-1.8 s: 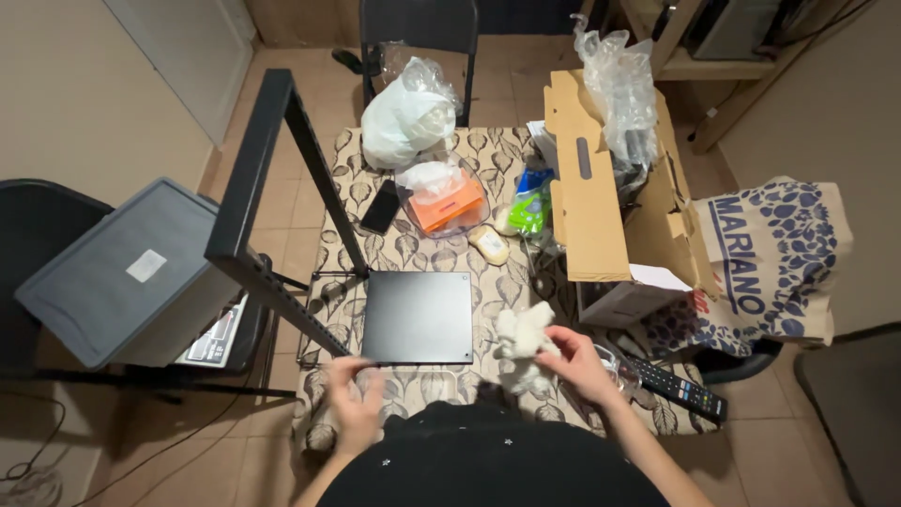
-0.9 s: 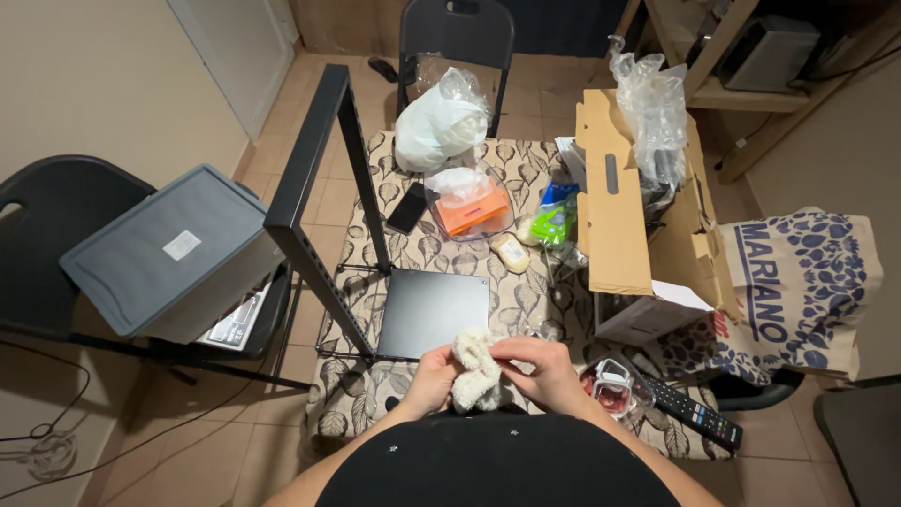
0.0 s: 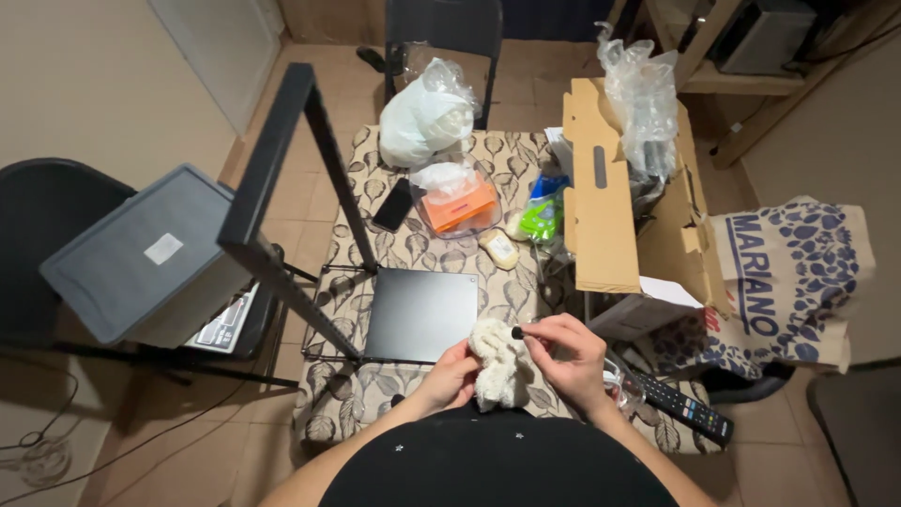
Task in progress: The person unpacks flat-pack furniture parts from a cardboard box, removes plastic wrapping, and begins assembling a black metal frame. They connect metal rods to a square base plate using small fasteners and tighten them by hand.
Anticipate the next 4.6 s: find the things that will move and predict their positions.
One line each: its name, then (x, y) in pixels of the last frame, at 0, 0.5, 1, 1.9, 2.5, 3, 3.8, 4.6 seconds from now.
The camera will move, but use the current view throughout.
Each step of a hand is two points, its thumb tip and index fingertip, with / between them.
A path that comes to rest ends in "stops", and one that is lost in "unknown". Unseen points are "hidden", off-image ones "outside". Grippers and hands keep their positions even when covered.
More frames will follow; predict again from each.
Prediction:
black metal frame with square base plate: (397, 301) (397, 301) (397, 301) (397, 301) (397, 301) (397, 301) (409, 300) (397, 322)
crumpled white cloth: (496, 363) (517, 390) stops
small clear plastic container: hidden hidden hidden (569, 306) (658, 244) stops
small black fastener: (518, 332) (506, 341) (486, 334) hidden hidden hidden hidden hidden
left hand: (492, 358)/(496, 337) (508, 411)/(508, 379) (383, 418)/(365, 404) (439, 342)/(421, 304) (454, 391)/(449, 356) (377, 354)/(359, 362) (184, 243)/(155, 175) outside/(11, 478)
right hand: (523, 340)/(523, 330) (513, 340)/(510, 332) (487, 337)/(485, 333) (590, 311)/(577, 285) (677, 218)/(680, 220) (675, 206)/(675, 202) (522, 343)/(519, 353) (494, 317)/(492, 331)

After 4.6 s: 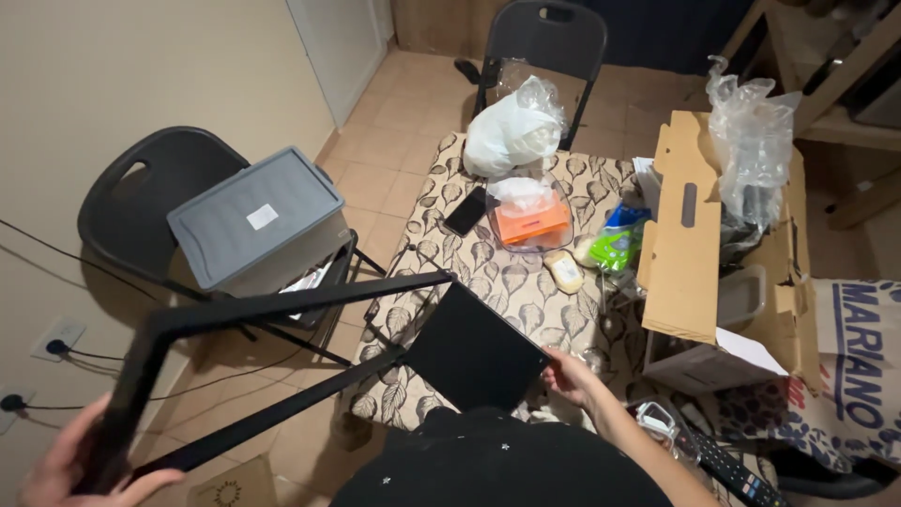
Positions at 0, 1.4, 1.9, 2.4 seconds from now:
black metal frame with square base plate: (450, 331) (444, 345) stops
right hand: (545, 346)/(540, 360) (540, 364)/(534, 374) (540, 373)/(528, 365) (536, 363)/(531, 369)

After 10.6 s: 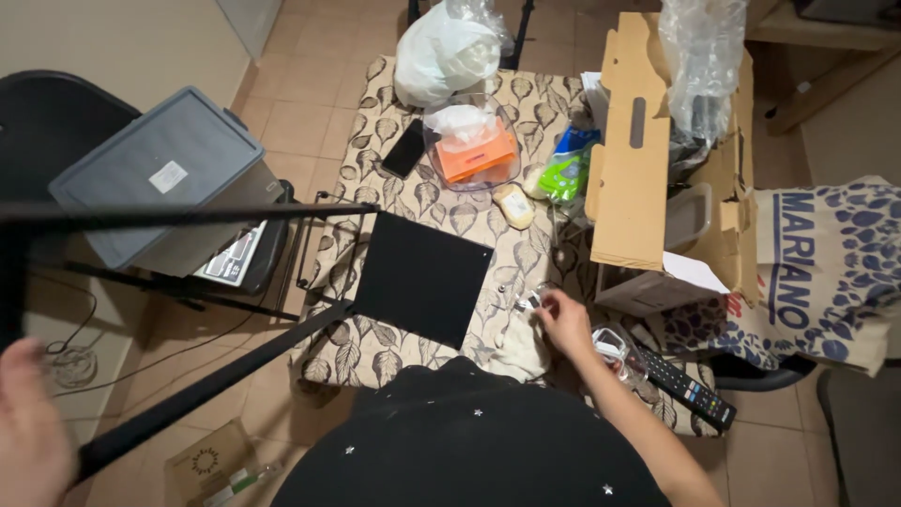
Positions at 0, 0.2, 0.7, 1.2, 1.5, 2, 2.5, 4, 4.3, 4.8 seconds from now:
black metal frame with square base plate: (394, 270) (397, 279) (373, 289) (380, 287) (386, 284) (402, 314) (401, 301) (404, 271) stops
left hand: (18, 365)/(33, 346) (100, 302)/(63, 232) (123, 261)/(76, 202) (113, 389)/(32, 300) (106, 474)/(111, 386) (74, 139)/(64, 101) (208, 147)/(207, 130) (376, 255)/(361, 236) (330, 326)/(329, 306) (348, 323)/(348, 311)
right hand: (540, 312)/(544, 298) (525, 303)/(529, 298) (493, 310)/(497, 315) (471, 320)/(471, 316) (470, 320)/(474, 316) (505, 267)/(503, 260) (498, 253)/(495, 235) (555, 227)/(560, 230) (505, 312)/(509, 307) (496, 314)/(496, 309)

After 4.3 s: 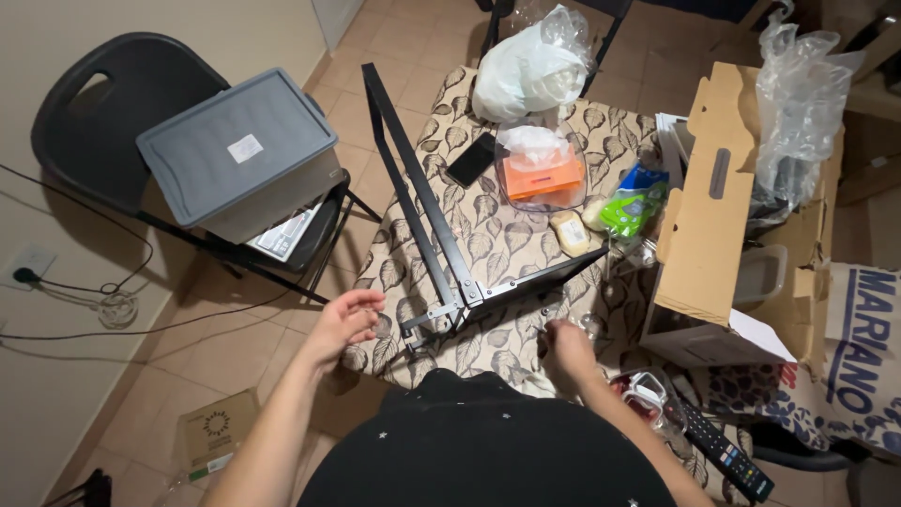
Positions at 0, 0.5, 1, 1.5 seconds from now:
small black fastener: hidden (530, 334) (484, 293) (478, 295)
left hand: (379, 313)/(380, 293) (399, 313)/(401, 302) (472, 320)/(472, 283) (467, 313)/(468, 289)
right hand: (541, 337)/(545, 334) (532, 338)/(533, 332) (498, 298)/(490, 289) (492, 300)/(484, 294)

